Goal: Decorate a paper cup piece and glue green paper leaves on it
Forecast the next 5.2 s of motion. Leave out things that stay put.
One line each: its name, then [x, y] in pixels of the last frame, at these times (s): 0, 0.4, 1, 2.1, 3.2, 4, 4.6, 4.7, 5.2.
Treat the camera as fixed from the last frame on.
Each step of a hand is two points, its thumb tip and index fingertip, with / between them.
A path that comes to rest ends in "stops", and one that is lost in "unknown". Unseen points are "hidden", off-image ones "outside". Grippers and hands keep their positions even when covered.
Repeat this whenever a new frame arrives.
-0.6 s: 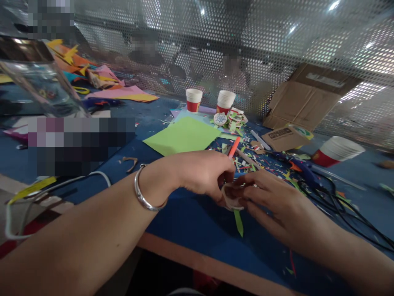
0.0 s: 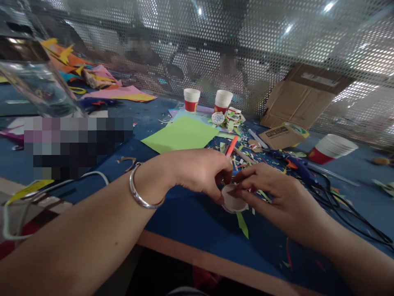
small brown cardboard disc: [235, 192] [233, 194] [232, 191] [206, 163] [236, 192] [234, 197] stops
left hand: [220, 200]/[224, 188] [221, 184]/[225, 181] [224, 180]/[228, 187] [204, 169]/[204, 166] [236, 192]/[239, 187] [233, 191]/[234, 192] [226, 210]/[228, 208] [226, 208]/[230, 204] [228, 209]/[235, 201]
right hand: [242, 191]/[238, 197] [240, 189]/[244, 199] [239, 188]/[241, 194] [252, 175]/[252, 181] [254, 180]/[249, 182] [261, 172]/[258, 175] [279, 157]/[277, 163] [278, 158]/[277, 164] [275, 163]/[274, 168]

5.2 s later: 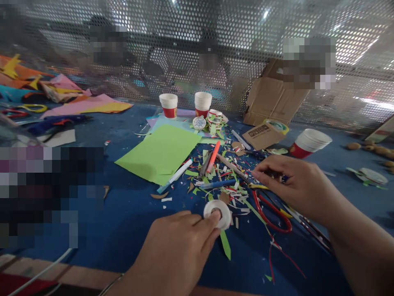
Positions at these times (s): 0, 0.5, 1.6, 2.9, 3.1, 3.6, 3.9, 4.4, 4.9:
orange-red marker: [214, 157] [214, 157] [213, 157] [259, 178] [261, 187] [247, 204] [255, 206] [257, 228] [269, 197]
left hand: [213, 229]/[221, 216] [214, 228]/[220, 220] [216, 227]/[221, 223] [215, 228]/[219, 218] [214, 227]/[222, 216] [266, 257]/[238, 200] [245, 242]/[237, 211] [227, 268]/[228, 240] [221, 258]/[225, 225]
right hand: [255, 173]/[255, 177] [260, 166]/[259, 169] [217, 157]/[219, 159] [252, 167]/[249, 155] [255, 173]/[251, 161] [245, 191]/[240, 170] [242, 207]/[239, 202] [247, 213]/[247, 219] [248, 197]/[246, 206]

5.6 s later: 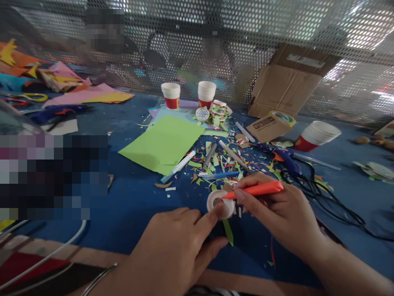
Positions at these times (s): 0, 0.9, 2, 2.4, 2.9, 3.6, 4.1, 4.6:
orange-red marker: [254, 191] [254, 193] [248, 192] [245, 192] [245, 192] [252, 189] [261, 193] [252, 208]
left hand: [219, 239]/[226, 209] [215, 236]/[223, 211] [217, 242]/[223, 210] [216, 243]/[221, 213] [217, 243]/[219, 217] [217, 235]/[223, 210] [215, 200]/[223, 207] [214, 199]/[223, 205]
right hand: [237, 192]/[236, 200] [236, 193]/[235, 201] [232, 192]/[231, 201] [229, 192]/[228, 202] [229, 193]/[227, 203] [235, 187]/[238, 204] [241, 192]/[242, 204] [233, 206]/[232, 210]

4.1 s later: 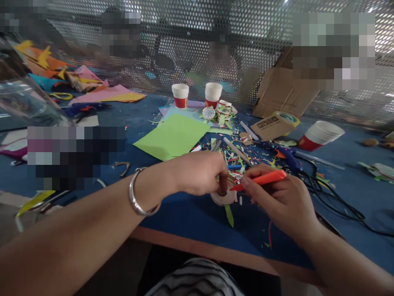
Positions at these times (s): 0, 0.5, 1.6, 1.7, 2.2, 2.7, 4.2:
orange-red marker: [259, 180] [250, 191] [250, 194] [252, 194] [257, 189] [258, 186] [286, 179]
left hand: [218, 187]/[225, 194] [217, 185]/[225, 192] [218, 183]/[227, 193] [217, 183]/[226, 194] [217, 187]/[224, 191] [222, 192]/[224, 184] [237, 172]/[248, 164]
right hand: [242, 178]/[242, 190] [234, 189]/[232, 193] [234, 191]/[232, 196] [235, 191]/[234, 196] [241, 186]/[239, 194] [242, 183]/[241, 190] [263, 171]/[261, 171]

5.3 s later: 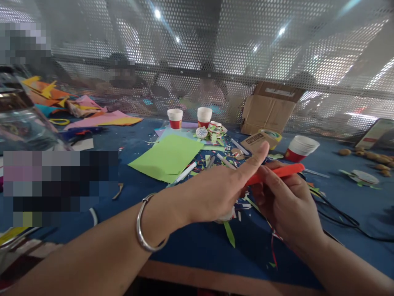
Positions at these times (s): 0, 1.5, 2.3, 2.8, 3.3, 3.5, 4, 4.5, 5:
orange-red marker: [274, 173] [227, 177] [218, 168] [213, 167] [257, 159] [277, 170] [292, 176] [267, 191] [252, 197]
left hand: [242, 195]/[264, 148] [219, 146]/[213, 157] [217, 154]/[216, 158] [200, 167]/[203, 169] [236, 168]/[238, 166] [252, 179]/[255, 176] [279, 189]/[254, 197] [218, 218]/[223, 183] [220, 231]/[224, 197]
right hand: [260, 167]/[260, 179] [224, 199]/[226, 198] [228, 208]/[222, 212] [227, 198]/[228, 205] [241, 178]/[241, 178] [260, 163]/[259, 173] [276, 163]/[286, 178] [245, 188]/[249, 194] [235, 198]/[240, 206]

